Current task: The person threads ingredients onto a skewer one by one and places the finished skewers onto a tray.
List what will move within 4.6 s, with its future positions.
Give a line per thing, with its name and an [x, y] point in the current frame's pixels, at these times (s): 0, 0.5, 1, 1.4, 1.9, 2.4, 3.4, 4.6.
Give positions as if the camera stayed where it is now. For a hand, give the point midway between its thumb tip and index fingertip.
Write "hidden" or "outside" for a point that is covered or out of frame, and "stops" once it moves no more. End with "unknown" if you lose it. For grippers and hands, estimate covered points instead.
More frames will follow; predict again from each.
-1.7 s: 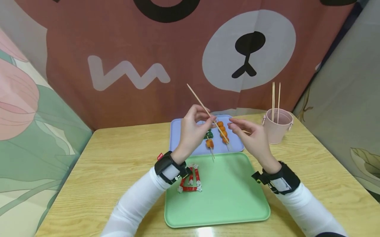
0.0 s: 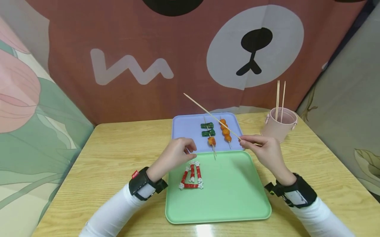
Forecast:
wooden skewer: [216, 119] [230, 118] [238, 118] [237, 118] [237, 117] [238, 117] [236, 118] [210, 132]
red and white enoki meat roll: [185, 176] [185, 176] [185, 177] [184, 175] [186, 169] [187, 163] [188, 149] [174, 114]
left hand: [198, 154] [186, 175] [186, 180] [183, 177] [186, 172] [189, 166] [186, 152] [171, 120]
right hand: [243, 141] [256, 139] [263, 141] [263, 141] [263, 141] [264, 140] [262, 140] [244, 147]

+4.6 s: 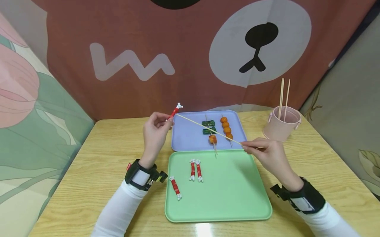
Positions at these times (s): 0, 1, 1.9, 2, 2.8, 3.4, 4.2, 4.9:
wooden skewer: [211, 130] [212, 129] [212, 131] [211, 131] [208, 132] [202, 128] [202, 128] [206, 122]
red and white enoki meat roll: [175, 113] [177, 111] [179, 112] [180, 113] [192, 120] [211, 133] [217, 137] [221, 135]
left hand: [172, 118] [175, 116] [178, 118] [180, 118] [192, 126] [209, 140] [215, 144] [209, 141]
right hand: [246, 147] [246, 146] [245, 148] [244, 149] [238, 151] [227, 148] [227, 149] [233, 145]

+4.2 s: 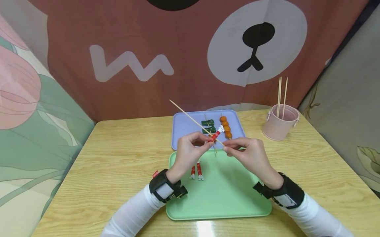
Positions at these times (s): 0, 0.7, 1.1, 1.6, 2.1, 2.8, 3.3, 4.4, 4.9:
wooden skewer: [201, 126] [205, 121] [216, 121] [228, 124] [231, 125] [230, 124] [224, 123] [210, 124] [209, 124]
red and white enoki meat roll: [216, 136] [220, 133] [231, 132] [244, 135] [246, 135] [244, 134] [239, 133] [228, 134] [226, 133]
red and white enoki meat roll: [176, 187] [176, 187] [176, 187] [176, 187] [176, 186] [184, 170] [182, 137] [173, 102] [173, 102]
left hand: [214, 142] [208, 139] [191, 161] [178, 182] [177, 184] [182, 170] [179, 140] [171, 105] [172, 106]
right hand: [226, 147] [232, 143] [244, 141] [257, 144] [259, 143] [257, 143] [251, 142] [241, 143] [239, 142]

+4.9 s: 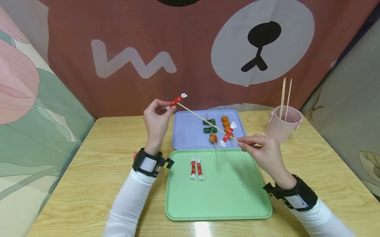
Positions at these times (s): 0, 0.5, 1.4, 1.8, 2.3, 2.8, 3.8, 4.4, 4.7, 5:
wooden skewer: [211, 124] [210, 125] [210, 127] [209, 127] [208, 125] [207, 121] [207, 119] [206, 118] [212, 116] [223, 115]
red and white enoki meat roll: [228, 134] [227, 136] [226, 138] [226, 139] [223, 138] [221, 134] [220, 131] [220, 130] [225, 128] [235, 127]
red and white enoki meat roll: [176, 101] [177, 101] [178, 103] [181, 105] [190, 110] [199, 114] [211, 122] [210, 122] [216, 119] [226, 118]
left hand: [174, 105] [175, 106] [175, 106] [180, 108] [189, 114] [198, 119] [209, 129] [210, 127] [208, 126] [203, 140]
right hand: [242, 144] [240, 145] [239, 148] [239, 149] [235, 147] [232, 144] [229, 142] [230, 141] [235, 139] [245, 138]

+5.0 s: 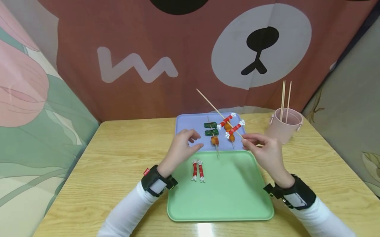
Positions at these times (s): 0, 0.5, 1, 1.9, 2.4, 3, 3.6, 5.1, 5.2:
wooden skewer: [223, 117] [235, 121] [242, 123] [243, 123] [238, 121] [221, 119] [211, 123] stops
red and white enoki meat roll: [235, 128] [246, 133] [254, 134] [254, 133] [249, 131] [237, 129] [230, 132] [228, 134] [227, 134]
red and white enoki meat roll: [226, 120] [238, 124] [246, 126] [246, 126] [240, 124] [227, 123] [219, 127] [216, 128] [216, 128]
red and white enoki meat roll: [195, 170] [195, 170] [195, 170] [194, 164] [189, 142] [177, 118] [172, 107] [175, 104] [175, 104]
left hand: [203, 142] [197, 166] [196, 176] [189, 169] [187, 146] [176, 122] [171, 109] [175, 108] [175, 108]
right hand: [245, 139] [257, 143] [264, 145] [264, 144] [261, 142] [250, 139] [244, 140] [241, 142] [241, 142]

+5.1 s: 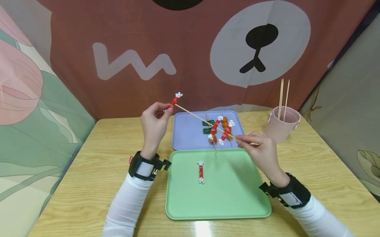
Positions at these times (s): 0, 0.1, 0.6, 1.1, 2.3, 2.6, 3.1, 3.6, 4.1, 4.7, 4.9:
wooden skewer: [209, 123] [209, 123] [210, 123] [209, 122] [207, 124] [206, 123] [206, 122] [218, 119] [233, 117] [244, 118] [243, 118]
red and white enoki meat roll: [226, 133] [226, 133] [228, 132] [228, 132] [223, 135] [221, 135] [221, 137] [232, 132] [247, 130] [257, 131] [256, 131]
red and white enoki meat roll: [215, 127] [215, 127] [217, 127] [217, 127] [213, 128] [211, 128] [212, 128] [223, 124] [238, 122] [248, 122] [248, 122]
red and white enoki meat roll: [173, 103] [174, 102] [176, 105] [178, 105] [199, 118] [205, 123] [207, 122] [217, 119] [233, 116] [242, 117] [242, 117]
left hand: [173, 107] [173, 107] [176, 109] [177, 110] [198, 124] [203, 129] [205, 127] [205, 137] [204, 167] [203, 180] [199, 177]
right hand: [240, 140] [240, 140] [242, 139] [242, 139] [236, 144] [234, 145] [231, 147] [243, 142] [257, 141] [267, 141] [266, 141]

